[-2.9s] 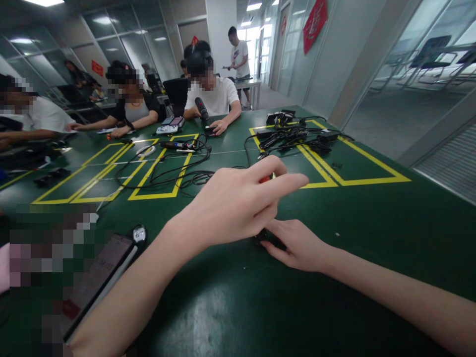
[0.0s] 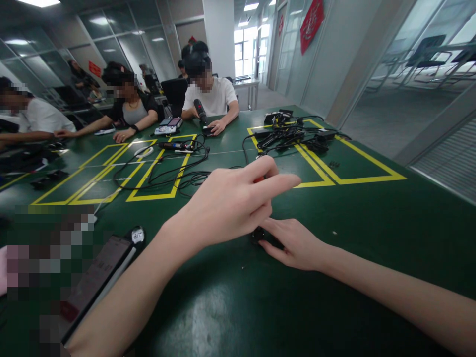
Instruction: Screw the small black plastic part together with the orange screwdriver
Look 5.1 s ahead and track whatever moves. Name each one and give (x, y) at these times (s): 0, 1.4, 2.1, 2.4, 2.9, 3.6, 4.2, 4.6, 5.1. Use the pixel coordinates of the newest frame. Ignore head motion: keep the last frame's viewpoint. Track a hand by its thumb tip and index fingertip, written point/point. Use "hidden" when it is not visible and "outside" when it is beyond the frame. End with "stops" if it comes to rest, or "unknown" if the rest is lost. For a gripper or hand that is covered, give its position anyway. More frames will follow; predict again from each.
orange screwdriver: (260, 198) (257, 210) (272, 196) (265, 192) (261, 194) (256, 192) (258, 200) stops
small black plastic part: (266, 238) (270, 241) (278, 246) (266, 239) (264, 238) (264, 236) (270, 242) (270, 240) (266, 237)
left hand: (264, 194)/(291, 185) (265, 197)/(294, 186) (277, 203)/(301, 188) (270, 194)/(292, 185) (267, 197)/(287, 187) (263, 196)/(290, 186) (267, 200)/(292, 190) (269, 201)/(295, 190) (268, 197)/(297, 185)
right hand: (262, 240)/(247, 224) (262, 241)/(251, 231) (264, 240)/(256, 240) (261, 239)/(248, 231) stops

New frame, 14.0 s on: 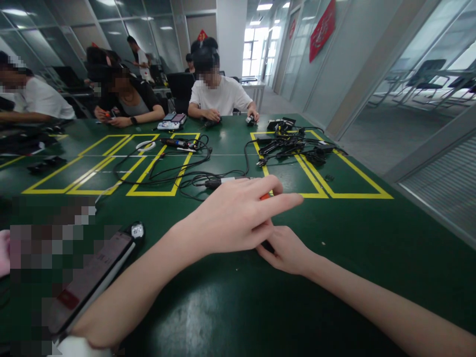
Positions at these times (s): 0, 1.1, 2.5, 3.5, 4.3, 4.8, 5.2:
small black plastic part: (266, 246) (260, 242) stops

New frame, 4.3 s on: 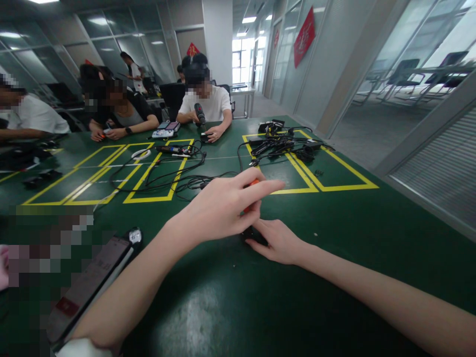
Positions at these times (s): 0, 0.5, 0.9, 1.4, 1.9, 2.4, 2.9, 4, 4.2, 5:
orange screwdriver: (251, 201) (247, 204) (247, 204) (246, 200) (246, 198) (244, 202) (245, 196) (238, 199) (237, 197) (220, 183)
left hand: (254, 200)/(281, 188) (255, 202)/(279, 191) (254, 202)/(279, 192) (255, 202)/(277, 194) (257, 199)/(278, 190) (257, 201)/(279, 192) (257, 199)/(281, 189) (255, 201)/(281, 187) (255, 197)/(278, 186) (229, 185)/(256, 173)

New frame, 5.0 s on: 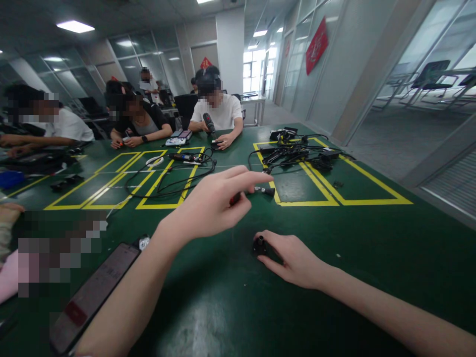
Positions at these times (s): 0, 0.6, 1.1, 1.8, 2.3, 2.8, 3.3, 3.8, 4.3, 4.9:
orange screwdriver: (235, 200) (226, 252) (226, 253) (226, 253) (226, 253) (226, 253) (229, 248) (237, 251) (250, 196) (287, 217)
left hand: (241, 196)/(270, 185) (241, 242)/(250, 231) (254, 247)/(258, 238) (257, 250)/(255, 242) (258, 252)/(256, 243) (245, 249)/(254, 237) (237, 237)/(244, 233) (247, 238)/(252, 228) (242, 168)/(239, 144) (269, 205)/(273, 183)
right hand: (262, 257)/(253, 245) (260, 256)/(254, 244) (260, 253)/(263, 251) (261, 254)/(264, 251) (263, 256)/(268, 254) (263, 258)/(263, 252) (261, 262)/(258, 245) stops

